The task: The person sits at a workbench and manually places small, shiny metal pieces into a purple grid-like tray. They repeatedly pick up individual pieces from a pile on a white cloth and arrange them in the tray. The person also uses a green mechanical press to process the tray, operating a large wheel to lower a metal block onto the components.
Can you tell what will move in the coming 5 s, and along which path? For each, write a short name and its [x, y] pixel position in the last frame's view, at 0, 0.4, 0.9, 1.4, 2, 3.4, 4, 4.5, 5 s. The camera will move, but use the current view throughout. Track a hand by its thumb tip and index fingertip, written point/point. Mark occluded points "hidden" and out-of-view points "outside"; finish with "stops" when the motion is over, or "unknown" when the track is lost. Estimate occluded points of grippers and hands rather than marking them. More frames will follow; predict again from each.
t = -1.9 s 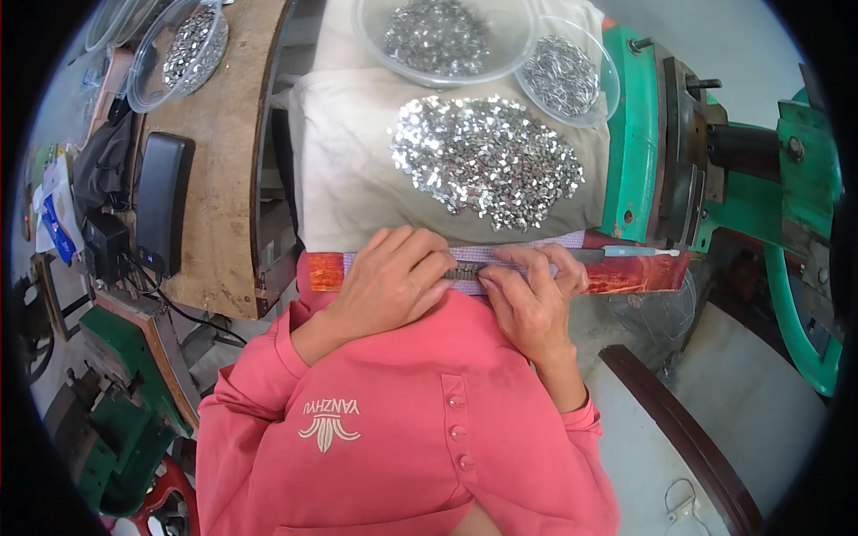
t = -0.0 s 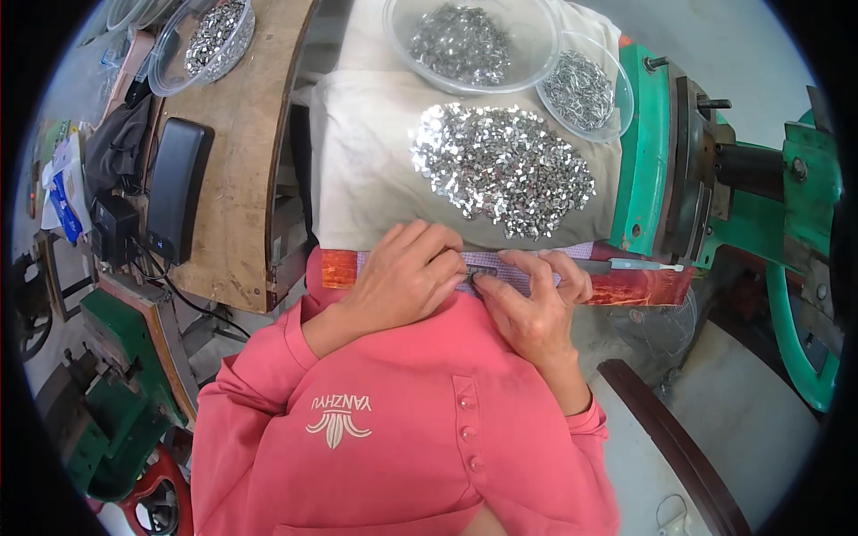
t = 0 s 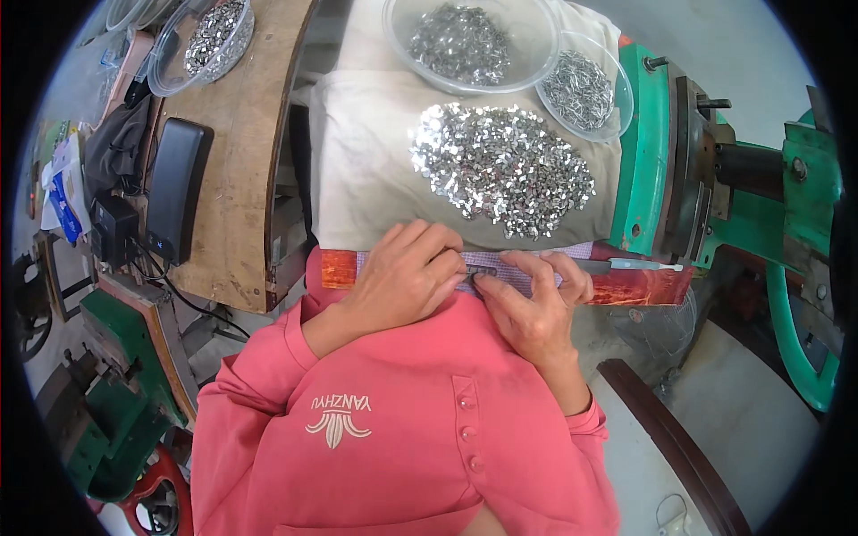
metal link watch band: [475, 272] [475, 274] [447, 270] [460, 272] [480, 271] [467, 253] stops
left hand: [455, 280]/[453, 268] [454, 284]/[452, 271] [417, 282]/[415, 260] [414, 281]/[409, 270] [439, 280]/[433, 263] [417, 258]/[421, 245] [452, 256]/[457, 221] [460, 201]/[476, 170] [580, 57]/[584, 34]
right hand: [490, 289]/[483, 283] [491, 295]/[486, 285] [488, 283]/[490, 281] [503, 289]/[502, 280] [502, 286]/[506, 270] [597, 161]/[603, 145] [557, 89]/[564, 81] [552, 87]/[550, 78] [594, 67]/[589, 67]

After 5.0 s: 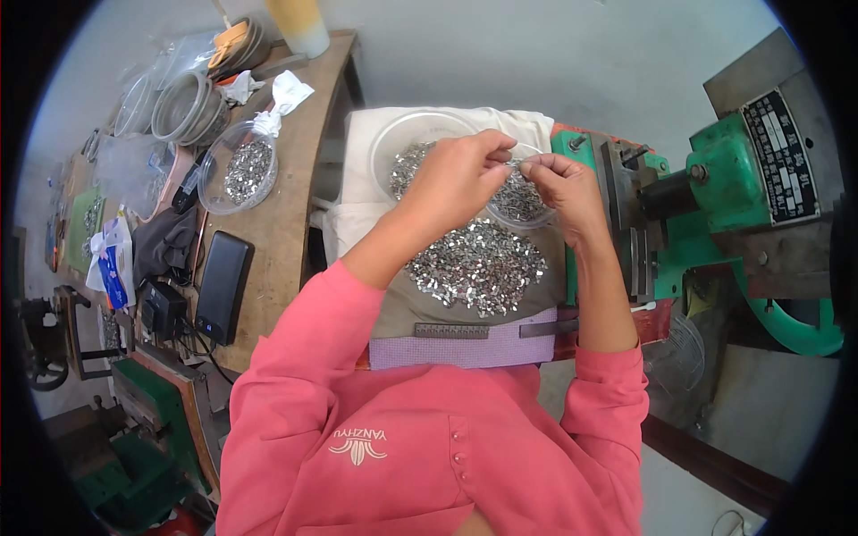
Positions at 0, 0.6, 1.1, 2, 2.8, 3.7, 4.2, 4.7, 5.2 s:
metal link watch band: [450, 331] [450, 331] [450, 331] [450, 331] [450, 331] [450, 331] [452, 332] [438, 330] [433, 332]
bunch of thin metal pins: [517, 161] [557, 202] [552, 201] [557, 192] [554, 180] hidden hidden hidden hidden
left hand: [504, 168]/[507, 147] [538, 172]/[539, 169] [542, 168]/[545, 149] [543, 164]/[539, 162] [528, 181]/[530, 175] [395, 320]/[397, 302] [434, 354]/[430, 324] [431, 344]/[430, 326] [424, 346]/[421, 322]
right hand: [523, 168]/[522, 168] [560, 159]/[547, 157] [553, 161]/[544, 161] [559, 158]/[548, 163] [552, 168]/[553, 170] [571, 190]/[570, 194] [506, 305]/[510, 307] [444, 306]/[446, 302] [447, 310]/[445, 305]

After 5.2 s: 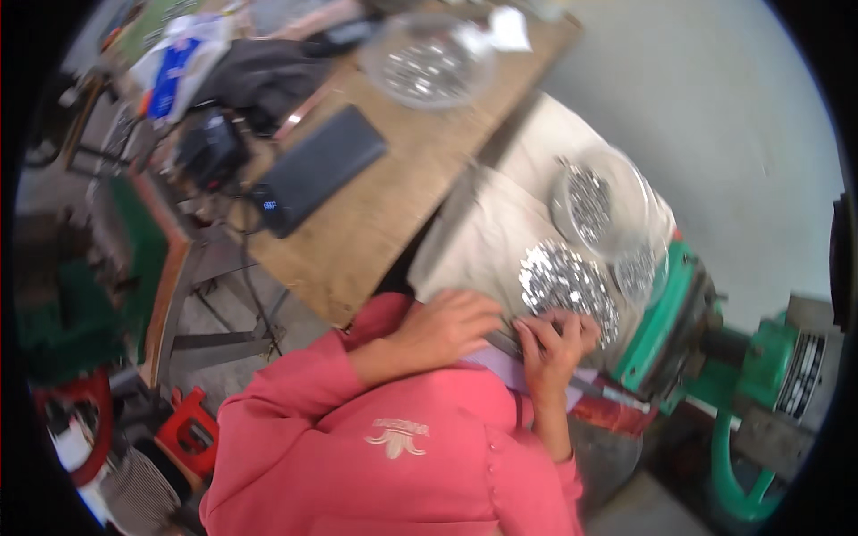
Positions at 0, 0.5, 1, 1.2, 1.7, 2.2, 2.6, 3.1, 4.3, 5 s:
metal link watch band: [501, 340] [492, 346] stops
left hand: [482, 347]/[495, 325] [470, 345]/[478, 330] stops
right hand: [520, 326]/[525, 322] [514, 337]/[521, 329] [500, 333]/[505, 328] [495, 333]/[499, 328] [489, 335]/[497, 329] [489, 333]/[498, 326] [491, 336]/[500, 328] [494, 337]/[507, 333] [504, 345]/[515, 339] [507, 346]/[518, 342]

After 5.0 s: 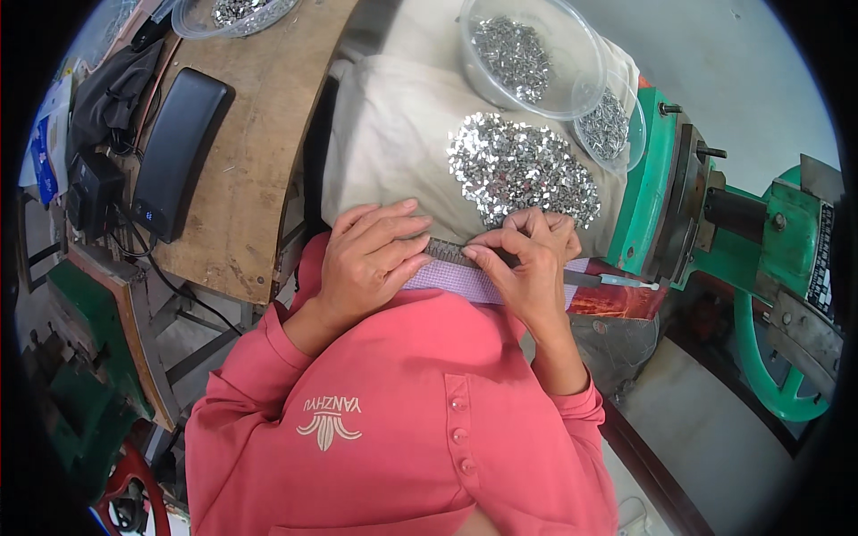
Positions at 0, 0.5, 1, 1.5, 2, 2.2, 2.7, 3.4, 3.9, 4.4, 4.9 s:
right hand: [467, 254]/[480, 245] [482, 253]/[489, 246] [485, 258]/[493, 250] [485, 260]/[494, 250] [491, 262]/[501, 250] [494, 262]/[502, 252] [501, 264]/[508, 254] [478, 257]/[488, 247] [518, 258]/[523, 250] [506, 264]/[514, 257] [527, 262]/[535, 256]

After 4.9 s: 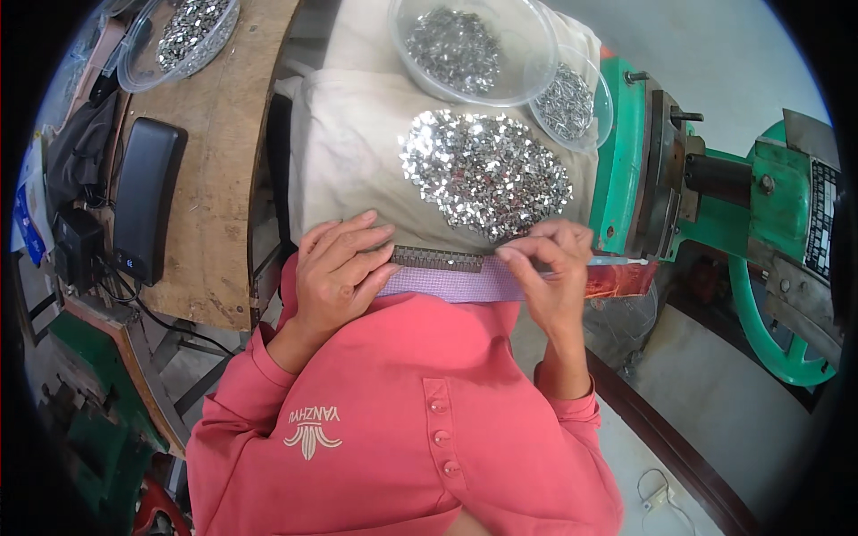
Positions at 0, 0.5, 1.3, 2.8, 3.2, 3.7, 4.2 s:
right hand: [502, 254]/[509, 248] [578, 125]/[583, 117] [410, 254]/[416, 240] [527, 224]/[533, 214] [462, 276]/[466, 269] [469, 269]/[472, 262] [460, 262]/[466, 251]

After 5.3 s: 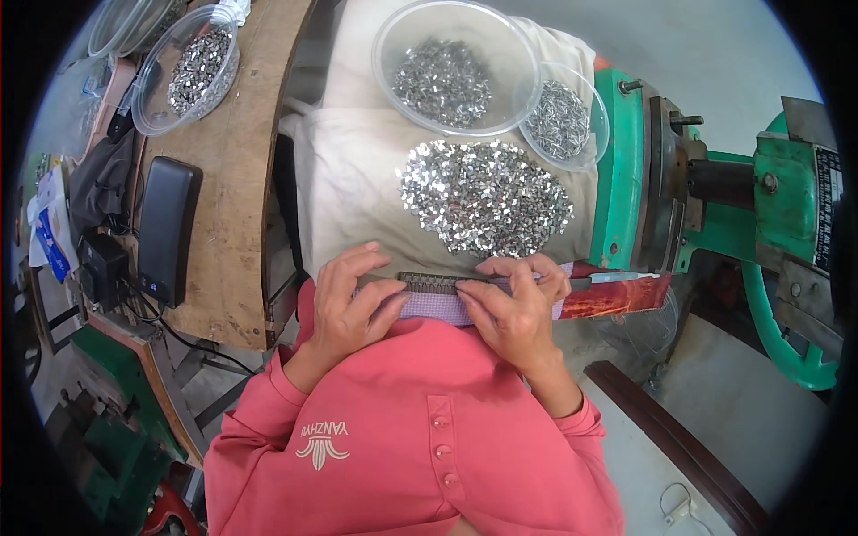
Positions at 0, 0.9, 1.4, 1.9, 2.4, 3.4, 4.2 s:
left hand: [401, 297]/[395, 287] [390, 298]/[384, 273] [397, 298]/[391, 279] [398, 299]/[392, 284] [401, 299]/[395, 281] [400, 308]/[392, 295] [405, 311]/[396, 298]
right hand: [466, 297]/[466, 288] [498, 309]/[500, 304] [493, 305]/[502, 291] [482, 304]/[493, 285] [504, 293]/[511, 278] [431, 276]/[438, 271] [438, 262]/[436, 249]

